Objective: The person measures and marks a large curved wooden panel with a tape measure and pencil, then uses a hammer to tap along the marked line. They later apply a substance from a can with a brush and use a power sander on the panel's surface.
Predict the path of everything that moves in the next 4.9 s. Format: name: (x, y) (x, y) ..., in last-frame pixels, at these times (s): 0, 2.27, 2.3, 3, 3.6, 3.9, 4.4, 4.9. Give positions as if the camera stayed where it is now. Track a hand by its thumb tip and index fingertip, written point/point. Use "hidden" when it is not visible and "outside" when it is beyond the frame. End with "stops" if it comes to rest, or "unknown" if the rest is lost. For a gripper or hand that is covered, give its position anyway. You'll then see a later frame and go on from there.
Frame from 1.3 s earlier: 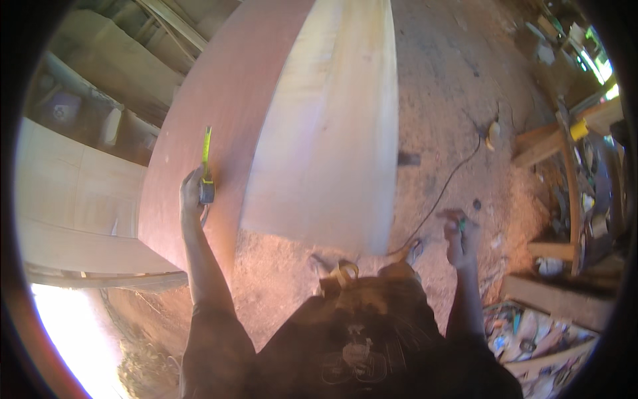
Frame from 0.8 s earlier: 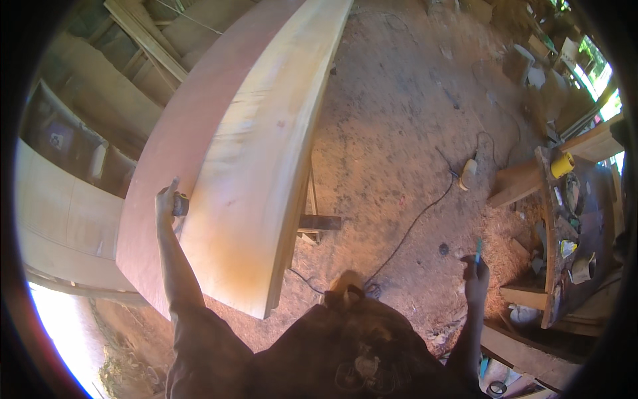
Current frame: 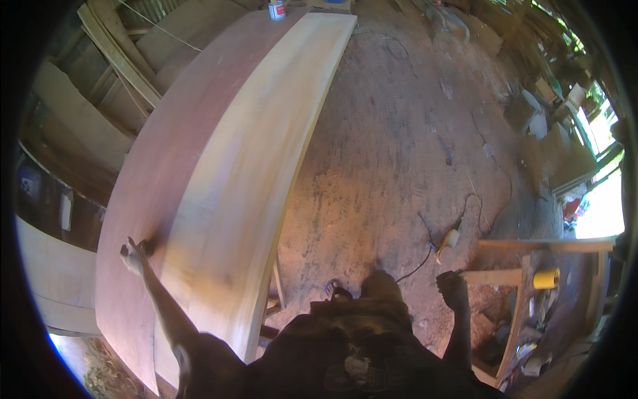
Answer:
reddish plywood sheet: (169, 150) (169, 150) (195, 97) (198, 94) (192, 109) (192, 123) (180, 127) (181, 130)
left hand: (129, 238)/(129, 244) (178, 211)/(192, 207) (179, 212)/(191, 208) (187, 220)/(189, 227) (200, 208)/(207, 211) (202, 184)/(208, 187) (205, 175)/(210, 178) (204, 171)/(209, 174)
right hand: (441, 279)/(439, 281) (266, 63)/(262, 72) (263, 64)/(260, 72) (251, 77)/(251, 81) (258, 78)/(262, 80) (274, 68)/(276, 72) stops

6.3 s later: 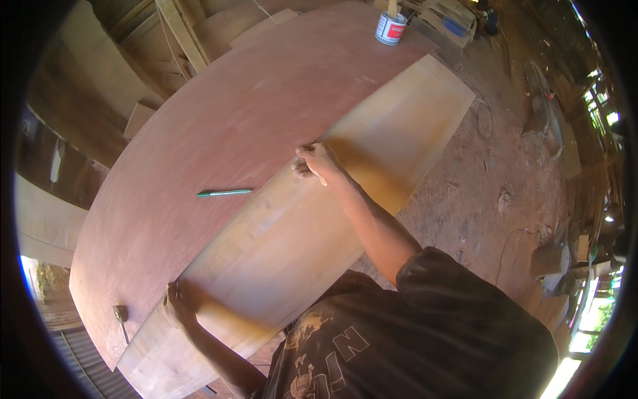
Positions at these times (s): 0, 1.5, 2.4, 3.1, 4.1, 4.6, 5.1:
reddish plywood sheet: (209, 145) (211, 134) (212, 139) (200, 149) (167, 193) (171, 188) (114, 368)
left hand: (169, 284)/(175, 283) (163, 282)/(171, 280) (164, 281)/(173, 281) (176, 275)/(181, 274) (182, 246)/(189, 253) (184, 244)/(191, 252) (206, 338)/(214, 336)
right hand: (298, 147)/(297, 152) (291, 148)/(290, 152) (292, 148)/(290, 152) (295, 145)/(296, 151) (328, 128)/(335, 132) (330, 126)/(338, 131) (294, 156)/(299, 157)

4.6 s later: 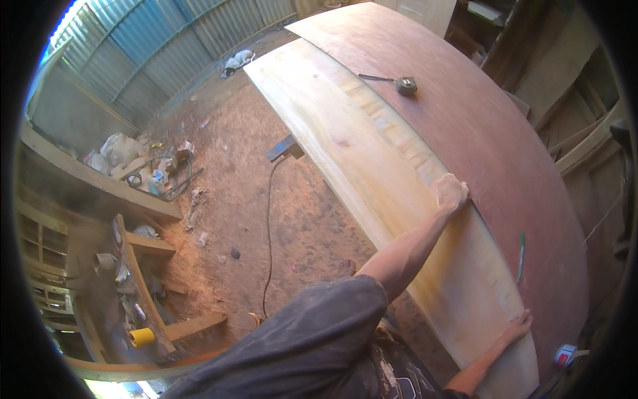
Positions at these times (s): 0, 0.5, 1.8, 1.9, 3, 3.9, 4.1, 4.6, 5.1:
reddish plywood sheet: (503, 170) (465, 127) stops
wooden-handled claw hammer: hidden hidden (122, 292) (122, 292) (137, 242) (372, 169) (372, 147) (507, 83) (418, 80)
left hand: (464, 184)/(453, 188) (391, 209)/(386, 215) (148, 296)/(152, 304) (143, 290)/(142, 301) (117, 219)/(120, 226) (286, 50)/(296, 45) (314, 44)/(326, 39) (321, 52)/(338, 46) (321, 51)/(338, 44)
right hand: (529, 309)/(522, 314) (523, 289)/(519, 292) (316, 202)/(320, 204) (299, 205)/(303, 206) (191, 205)/(199, 201) (276, 129)/(296, 130) (285, 101)/(314, 94) (283, 13)/outside (299, 55)/(326, 38)

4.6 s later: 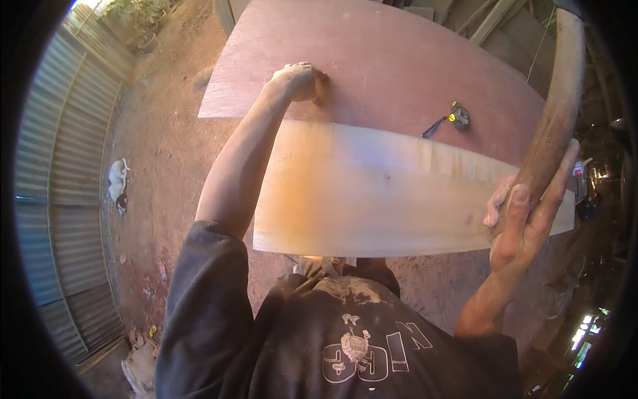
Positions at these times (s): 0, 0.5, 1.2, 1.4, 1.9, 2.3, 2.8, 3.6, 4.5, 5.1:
green pen: hidden hidden (539, 164) (539, 164) (539, 164) (539, 164) (539, 164) (539, 164) (537, 159) (563, 144)
wooden-handled claw hammer: (556, 115) (454, 95) (473, 199) (498, 240) (586, 197) (544, 164) (541, 172) (580, 208) (579, 189) (578, 195)
left hand: (317, 107)/(323, 81) (314, 104)/(320, 79) (317, 96)/(316, 79) (470, 141)/(474, 126) (503, 159)/(500, 151) (503, 160)/(502, 154) (497, 154)/(495, 146) (504, 165)/(501, 150) (502, 150)/(497, 156) (537, 133)/(533, 129)
right hand: (518, 188)/(553, 146) (437, 181)/(462, 140) (489, 248)/(504, 226) (508, 272)/(520, 256) (582, 214)/(595, 204) (548, 198)/(557, 182) (552, 208)/(558, 193) (581, 217)/(583, 212) (574, 201)/(578, 194) (572, 205)/(575, 200)

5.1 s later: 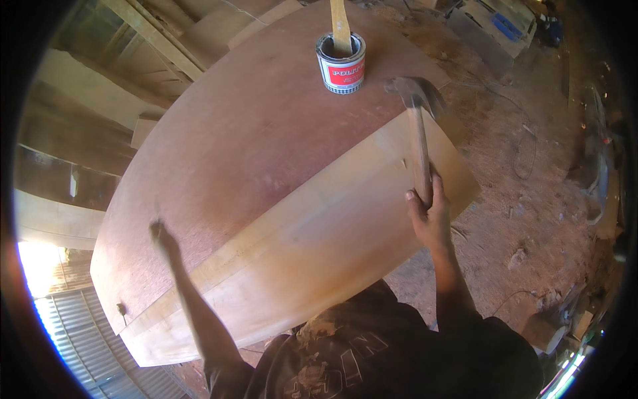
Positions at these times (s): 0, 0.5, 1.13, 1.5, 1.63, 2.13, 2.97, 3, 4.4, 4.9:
green pen: (158, 214) (344, 37) outside outside outside outside outside outside outside hidden
wooden-handled claw hammer: (419, 145) (433, 178) (291, 311) (243, 344) (219, 368) outside outside outside hidden hidden
red and white can with stick: (342, 64) (344, 65) (220, 384) outside outside outside outside outside hidden hidden
left hand: (163, 221)/(161, 221) (365, 67)/(332, 35) (234, 384)/(207, 386) outside outside outside outside outside (419, 349)/(414, 344) (462, 355)/(459, 351)
right hand: (412, 190)/(425, 162) (404, 201)/(405, 190) (386, 189)/(391, 160) (227, 331)/(215, 316) (214, 357)/(215, 354) outside outside outside outside outside

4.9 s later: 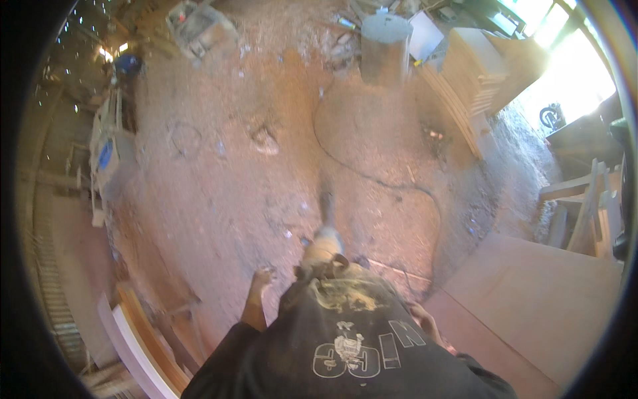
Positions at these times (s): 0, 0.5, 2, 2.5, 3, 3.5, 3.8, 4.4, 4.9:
left hand: (276, 269)/(277, 269) (280, 168)/(276, 168) (314, 286)/(319, 281) (214, 348)/(220, 347) (138, 371)/(138, 373) (139, 367)/(140, 372) (138, 363)/(139, 370) (142, 373)/(147, 383) (141, 381)/(148, 388)
right hand: (401, 304)/(398, 301) (365, 304)/(364, 298) (199, 251)/(207, 253) (174, 236)/(180, 234) (145, 257)/(149, 252) (117, 279)/(120, 277) (119, 290)/(121, 289) (126, 323)/(127, 322) (140, 343)/(140, 347)

